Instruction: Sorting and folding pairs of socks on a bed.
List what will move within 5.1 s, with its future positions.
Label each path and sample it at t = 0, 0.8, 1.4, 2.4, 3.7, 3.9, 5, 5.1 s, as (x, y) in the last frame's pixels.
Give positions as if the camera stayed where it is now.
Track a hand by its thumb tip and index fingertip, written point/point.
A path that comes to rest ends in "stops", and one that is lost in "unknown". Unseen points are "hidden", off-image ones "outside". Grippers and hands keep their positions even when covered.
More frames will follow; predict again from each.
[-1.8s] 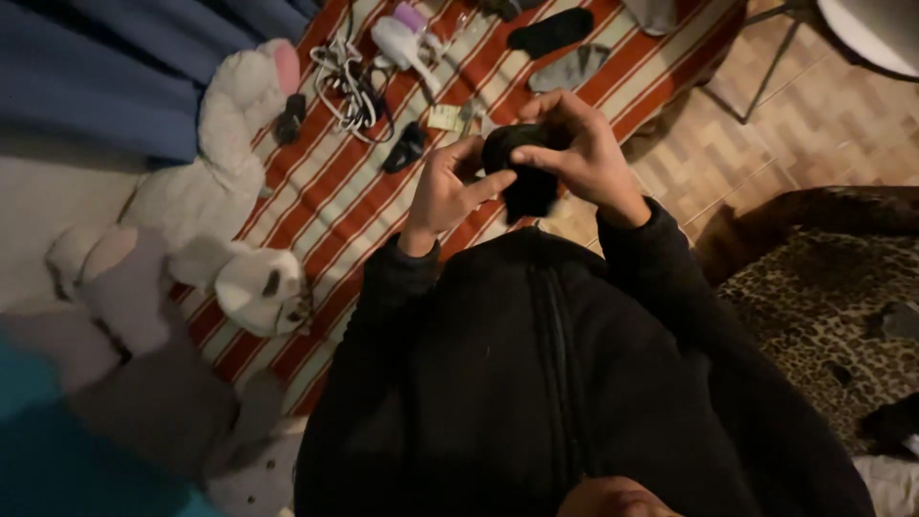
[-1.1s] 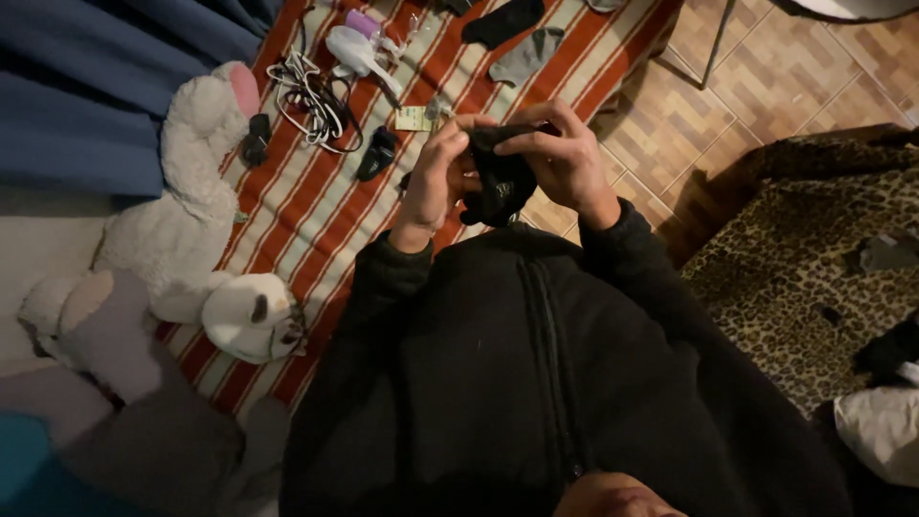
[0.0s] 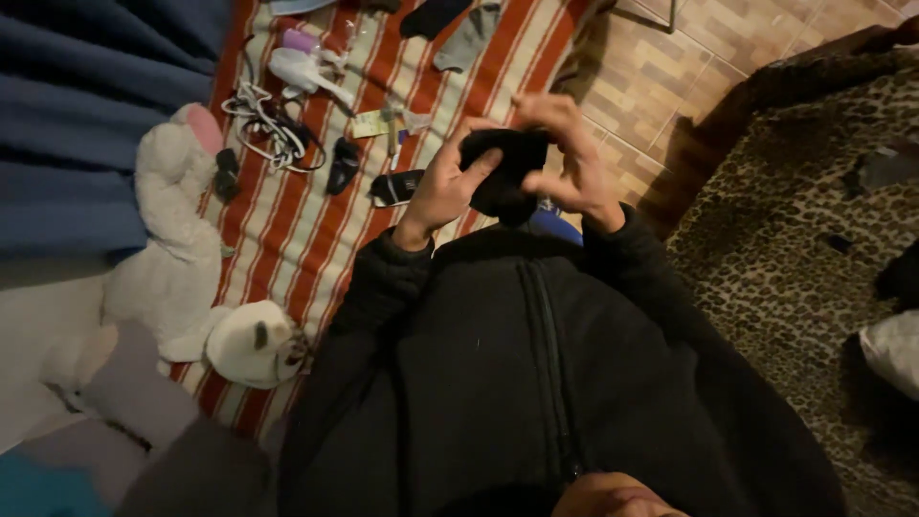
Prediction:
dark sock pair with small logo: (504, 172) (705, 81) outside outside outside outside outside outside
left hand: (497, 152)/(504, 135) (676, 108)/(697, 69) outside outside outside outside outside outside
right hand: (515, 178)/(516, 133) (715, 110)/(723, 80) outside outside outside outside outside outside

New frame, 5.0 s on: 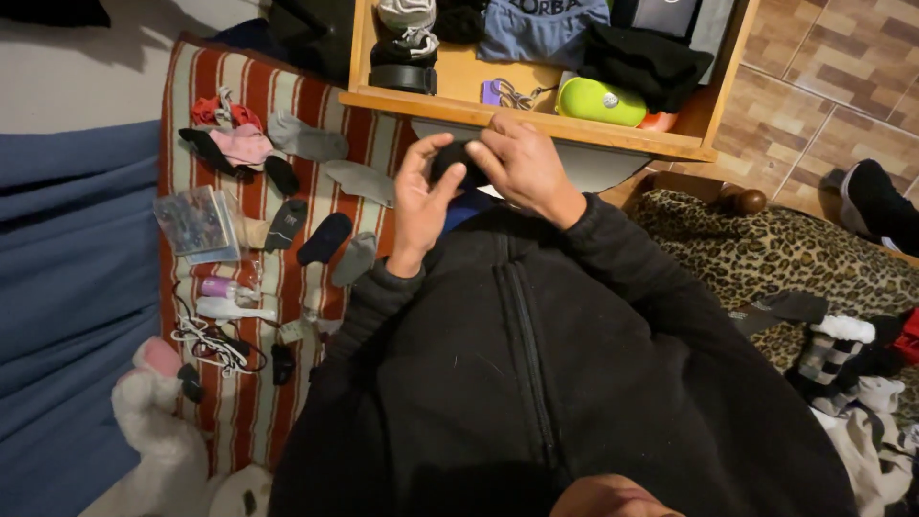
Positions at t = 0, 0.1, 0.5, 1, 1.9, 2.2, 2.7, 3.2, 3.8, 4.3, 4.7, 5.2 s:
dark navy SPORT sock: (283, 363) (283, 363) (283, 363) (283, 363) (283, 363) (283, 363) (283, 363) (283, 363) (276, 442) (262, 447) (255, 432) (265, 422)
left hand: (460, 169)/(448, 139) (470, 175)/(458, 145) (461, 174)/(455, 148) (424, 207)/(417, 192) (407, 379)/(407, 366) (383, 437)/(383, 430) (371, 447)/(373, 439) (359, 448)/(362, 443) (260, 448)/(260, 427) (195, 485)/(196, 472) (156, 495)/(178, 464) (157, 502)/(168, 483)
right hand: (471, 152)/(489, 152) (479, 147)/(496, 159) (476, 183)/(467, 143) unknown

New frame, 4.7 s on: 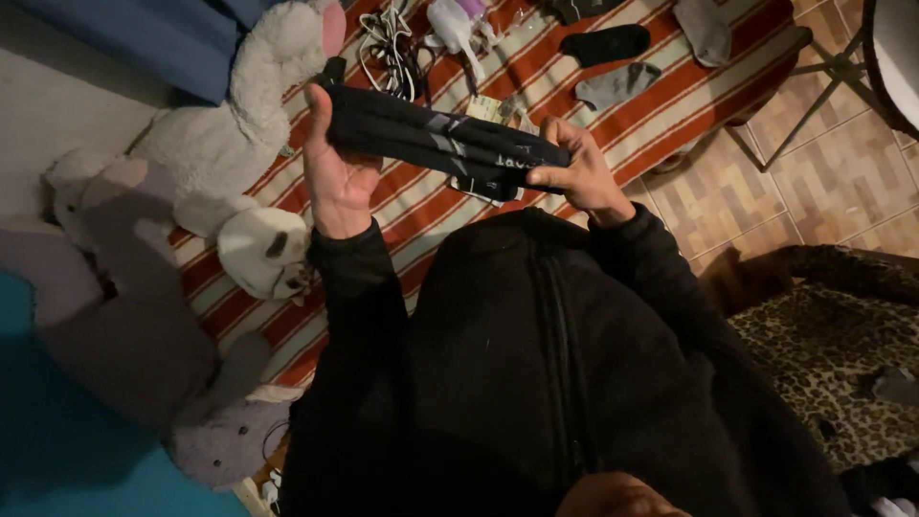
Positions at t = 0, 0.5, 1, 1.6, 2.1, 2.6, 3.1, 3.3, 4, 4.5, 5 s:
dark navy SPORT sock: (442, 141) (445, 142) (447, 158) (502, 150) (500, 153) (496, 151) (488, 159) (483, 147) (465, 207) (507, 259) (545, 187)
left hand: (318, 94)/(354, 90) (299, 105)/(318, 99) (403, 87)/(404, 67) (467, 161)/(469, 126) (491, 135)/(503, 130) (477, 140)/(470, 97) (471, 136)/(460, 116) (439, 109)/(431, 107) (390, 151)/(401, 173) (459, 240)/(470, 240) (478, 195)/(468, 184)
right hand: (530, 173)/(557, 157) (556, 119)/(544, 134) (504, 191)/(510, 132) (546, 133)/(543, 131) (555, 134)/(536, 121) (547, 136)/(540, 144) (574, 129)/(550, 144) (583, 123)/(551, 136) (524, 201)/(518, 206) (547, 252)/(551, 254) (586, 196)/(602, 188)

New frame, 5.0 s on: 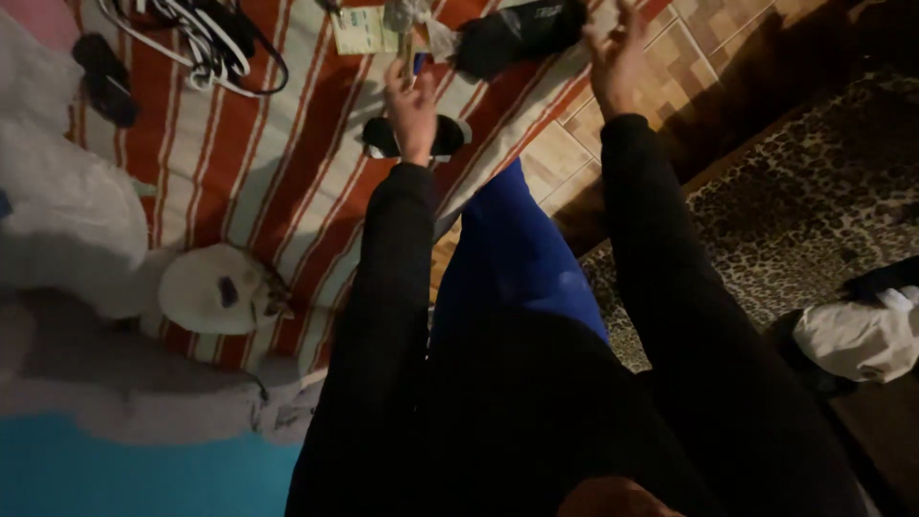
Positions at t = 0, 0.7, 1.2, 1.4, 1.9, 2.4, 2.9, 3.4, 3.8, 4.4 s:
dark navy SPORT sock: (520, 36) outside stops
black sock with white trim and logo: (416, 136) (438, 74) (422, 43) (374, 42) stops
dark gray sock with stripe and logo: (106, 79) (106, 79) (106, 79) (101, 64) (88, 32) (16, 39) (86, 286) (450, 395) (545, 413) (474, 272)
left hand: (422, 81)/(403, 61) (411, 71)/(406, 66) (370, 73)/(360, 66) (327, 76)/(297, 69) (159, 51)/(140, 45) (130, 32)/(112, 20) (215, 160)/(210, 135) (448, 290)/(456, 201) (491, 261)/(471, 224) (424, 189)/(444, 185)
right hand: (588, 28)/(614, 2) (478, 75)/(493, 58) (462, 13)/outside (459, 22)/outside (503, 87)/(508, 79) (467, 85)/(470, 82) (325, 115)/(274, 69) (519, 135)/(512, 88) (548, 211)/(534, 191) (508, 208)/(508, 184)

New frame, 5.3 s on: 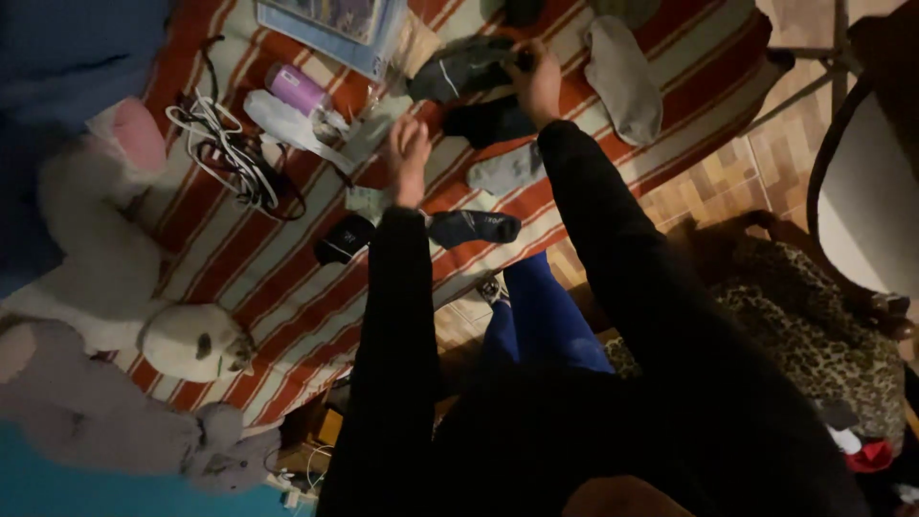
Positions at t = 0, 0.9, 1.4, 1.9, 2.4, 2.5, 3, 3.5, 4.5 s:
dark gray sock with stripe and logo: (462, 70) (513, 401) (636, 440) (766, 470) outside outside outside (798, 504) (825, 507)
dark gray sock with stripe and logo: (471, 62) (509, 356) (615, 349) (711, 341) (747, 350) (746, 362) (755, 389) (731, 357) (749, 344)
left hand: (419, 131)/(404, 115) (508, 409)/(514, 375) (612, 454)/(642, 437) (795, 496)/(807, 468) (820, 468)/(851, 487) outside outside/(891, 496) (796, 513)/(800, 471) (769, 501)/(792, 419)
right hand: (503, 63)/(520, 47) (514, 421)/(513, 407) (647, 431)/(664, 416) (880, 433)/(849, 409) outside (911, 511)/outside outside (889, 509)/outside outside

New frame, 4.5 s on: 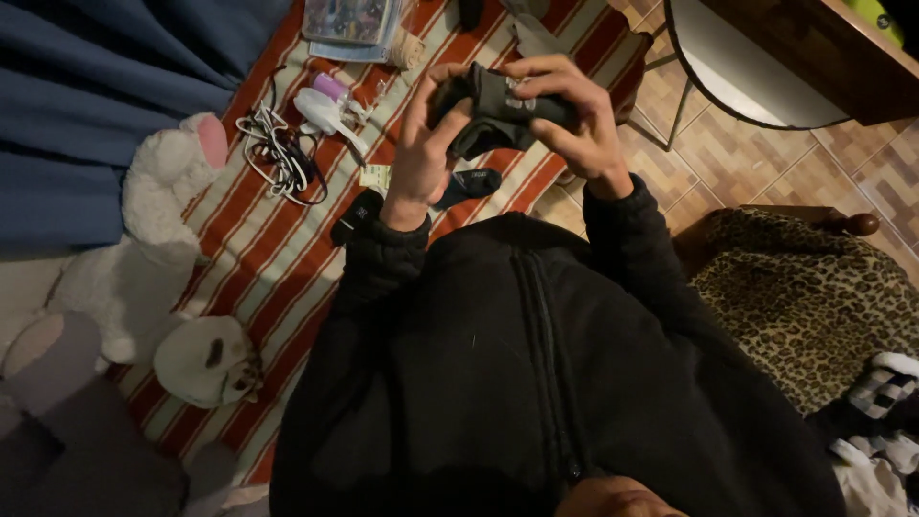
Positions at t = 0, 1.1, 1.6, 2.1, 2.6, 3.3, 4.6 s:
dark gray sock with stripe and logo: (503, 109) (473, 228) (506, 265) (603, 200) (681, 160) outside hidden
dark gray sock with stripe and logo: (503, 109) (473, 228) (506, 265) (603, 200) (681, 160) outside hidden
left hand: (470, 107)/(468, 73) (478, 256)/(472, 248) (495, 245)/(488, 248) (571, 192)/(584, 190) (692, 162)/(682, 148) (758, 43)/(752, 24) (585, 168)/(578, 165)
right hand: (536, 124)/(525, 101) (496, 247)/(494, 229) (521, 280)/(515, 270) (625, 226)/(620, 201) (706, 170)/(711, 160) outside (624, 151)/(628, 151)

